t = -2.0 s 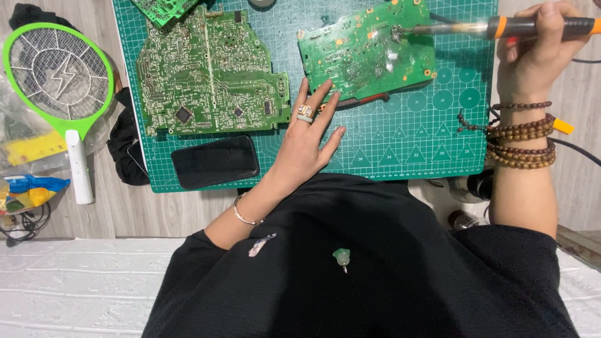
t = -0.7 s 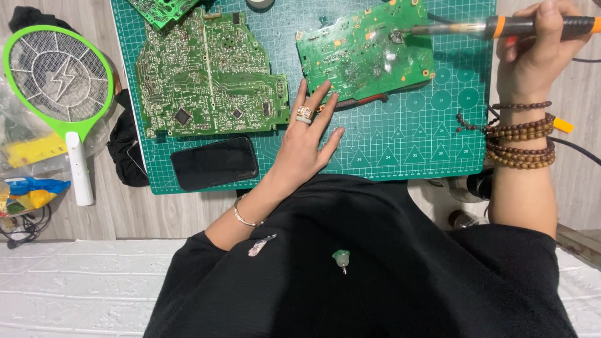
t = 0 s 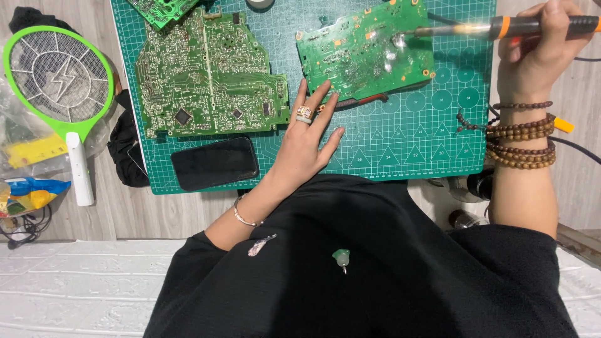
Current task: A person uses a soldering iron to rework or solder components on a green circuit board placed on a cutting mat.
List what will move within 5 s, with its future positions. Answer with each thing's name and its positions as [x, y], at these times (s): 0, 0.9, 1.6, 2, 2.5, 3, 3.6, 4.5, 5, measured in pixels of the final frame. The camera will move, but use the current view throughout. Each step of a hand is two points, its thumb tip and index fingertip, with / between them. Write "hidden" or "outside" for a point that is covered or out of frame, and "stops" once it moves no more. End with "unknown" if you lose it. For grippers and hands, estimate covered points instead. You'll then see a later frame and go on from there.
right hand: [550, 4]/[531, 19] [548, 6]/[529, 24] [548, 4]/[527, 23] [549, 5]/[528, 22] [552, 4]/[529, 26] [554, 3]/[530, 27] [552, 3]/[527, 24] [546, 5]/[528, 22] [548, 5]/[546, 14]

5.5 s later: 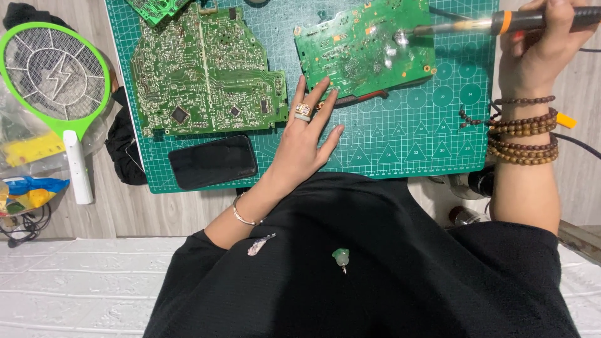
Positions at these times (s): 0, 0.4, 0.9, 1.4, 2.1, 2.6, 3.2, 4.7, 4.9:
right hand: outside/[547, 8] outside/[554, 6] outside/[543, 13] outside/[543, 19] outside/[554, 11] outside/[553, 4] outside/[551, 5] outside outside/[537, 2]

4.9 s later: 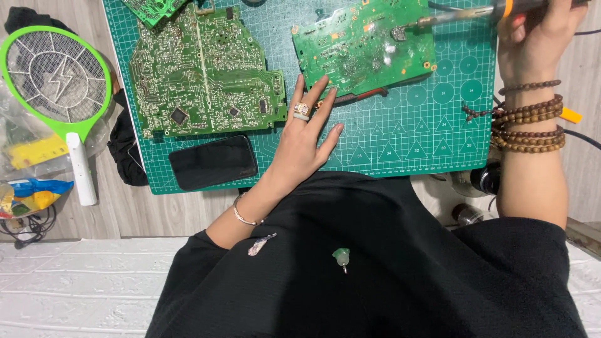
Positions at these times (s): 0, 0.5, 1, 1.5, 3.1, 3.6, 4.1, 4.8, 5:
orange and black soldering iron: [507, 8] [503, 7] [505, 8] [504, 13] hidden [465, 3] [481, 4] [508, 7] [506, 8]

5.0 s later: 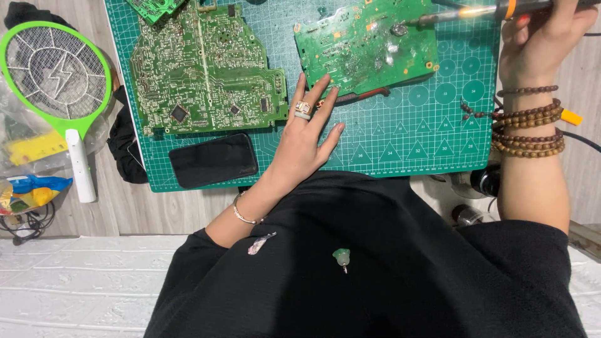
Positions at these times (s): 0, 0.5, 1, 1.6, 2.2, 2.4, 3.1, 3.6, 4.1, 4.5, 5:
right hand: outside outside/[541, 3] outside/[536, 5] outside/[542, 3] outside outside outside outside outside/[565, 1] outside outside

